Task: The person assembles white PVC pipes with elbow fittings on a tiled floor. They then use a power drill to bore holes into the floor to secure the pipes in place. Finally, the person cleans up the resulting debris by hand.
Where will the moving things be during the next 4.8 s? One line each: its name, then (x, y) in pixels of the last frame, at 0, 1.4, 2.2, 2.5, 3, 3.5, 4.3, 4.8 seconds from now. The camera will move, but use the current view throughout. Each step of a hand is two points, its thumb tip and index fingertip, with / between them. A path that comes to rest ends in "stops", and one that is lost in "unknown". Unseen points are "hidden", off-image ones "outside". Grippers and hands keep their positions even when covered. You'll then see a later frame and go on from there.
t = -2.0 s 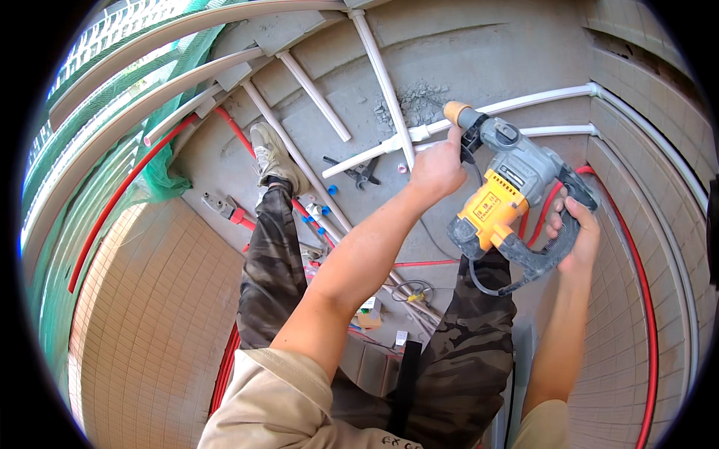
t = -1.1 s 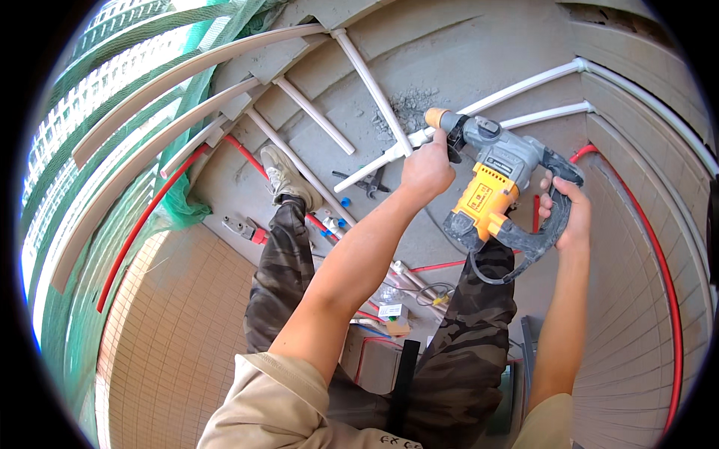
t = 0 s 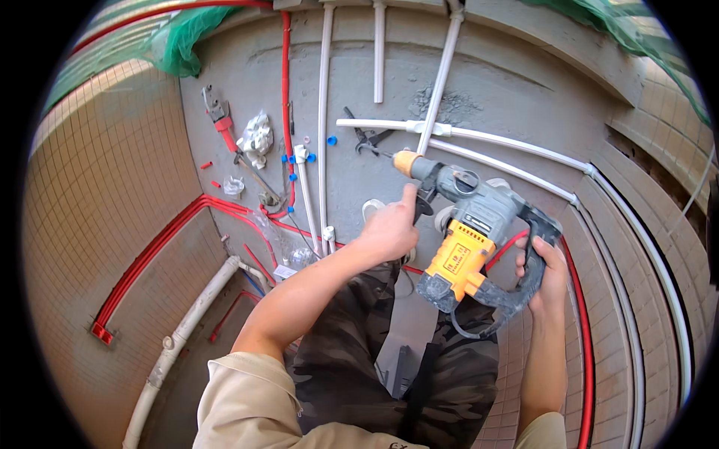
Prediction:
yellow and grey power drill: (472, 233) (333, 244) stops
L-shaped white pipe with elbow: (439, 81) (439, 81) (425, 95) (376, 91) (318, 102) (321, 91) (333, 91) (335, 99)
long white pipe with inline fitting: (472, 135) (476, 126) (473, 160) (456, 156) stops
plain white pipe: (506, 167) (473, 151) (493, 178) stops
left hand: (407, 229)/(406, 199) (325, 207)/(315, 200) (423, 163)/(418, 167) (384, 160)/(378, 171) (342, 144)/(340, 161) (341, 154)/(337, 154) (328, 168)/(324, 164) (387, 134)/(384, 117)
right hand: (536, 241)/(529, 235) (473, 143)/(470, 128) (456, 167)/(457, 157) (444, 137)/(445, 122) (437, 121)/(431, 106) (428, 106)/(426, 91) (451, 101)/(450, 89) (436, 120)/(434, 98)

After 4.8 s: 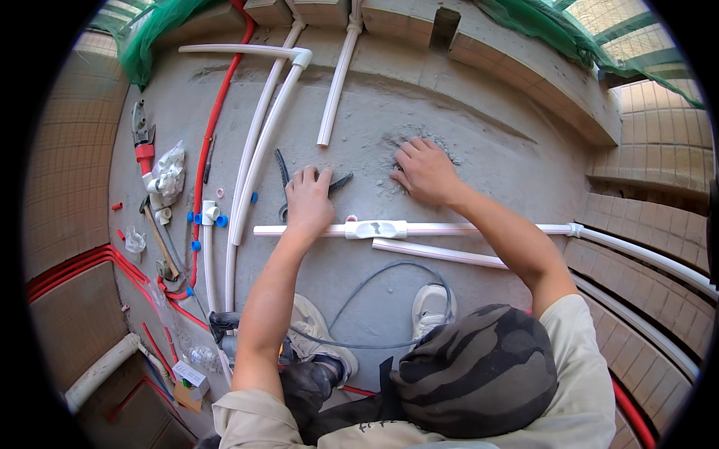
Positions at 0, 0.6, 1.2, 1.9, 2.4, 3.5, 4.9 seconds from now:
black pipe cutter: (301, 196) (269, 207) stops
grey concrete debris: (421, 157) (416, 171) (420, 154) (438, 150) (439, 158) (156, 46) hidden
left hand: (326, 197)/(326, 172) (382, 181)/(369, 153) (426, 168)/(414, 148) (434, 155)/(425, 150) (423, 150)/(426, 146) (77, 116)/(83, 101) (276, 433)/(285, 424)
right hand: (395, 180)/(394, 151) (426, 163)/(428, 142) (430, 158)/(423, 136) (439, 149)/(436, 132) (443, 143)/(426, 137) (122, 59)/(102, 88) (243, 344)/(269, 326)

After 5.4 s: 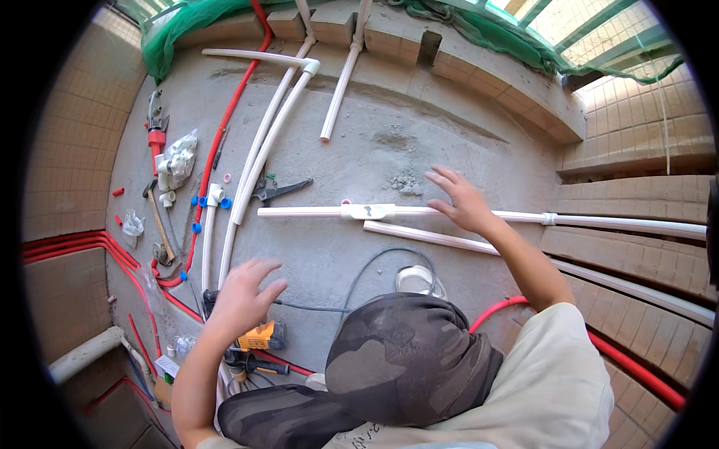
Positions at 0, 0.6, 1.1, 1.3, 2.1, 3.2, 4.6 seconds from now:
grey concrete debris: (404, 182) (404, 182) (404, 182) (397, 182) (405, 167) (416, 162) (401, 173)
left hand: (280, 284)/(274, 266) (377, 166)/(368, 154) (374, 153)/(377, 142) (351, 136)/(351, 120) (394, 161)/(388, 143) (407, 154)/(392, 141) (406, 172)/(391, 156)
right hand: (432, 202)/(432, 173) (382, 162)/(377, 144) (390, 159)/(380, 141) (389, 179)/(383, 162) (418, 147)/(414, 132) (421, 141)/(416, 126) (402, 157)/(396, 144)

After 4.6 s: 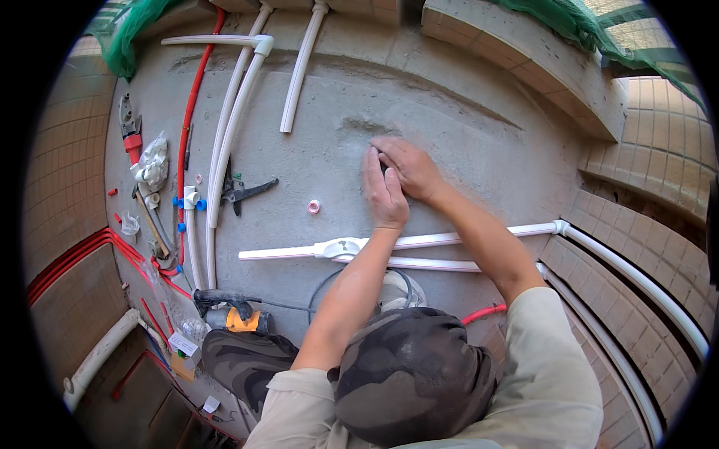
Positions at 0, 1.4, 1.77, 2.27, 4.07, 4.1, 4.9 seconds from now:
grey concrete debris: (388, 168) (191, 355) (217, 318) (326, 195) (412, 165) (415, 164) (398, 182)
left hand: (389, 172)/(374, 151) (191, 382)/(185, 378) (231, 421)/(232, 414) (171, 337)/(175, 326) (391, 163)/(384, 137) (393, 164)/(387, 139) (382, 173)/(376, 144)
right hand: (385, 154)/(379, 137) (167, 352)/(173, 361) (179, 390)/(181, 379) (353, 307)/(361, 300) (432, 145)/(425, 128) (430, 144)/(424, 126) (410, 145)/(403, 121)

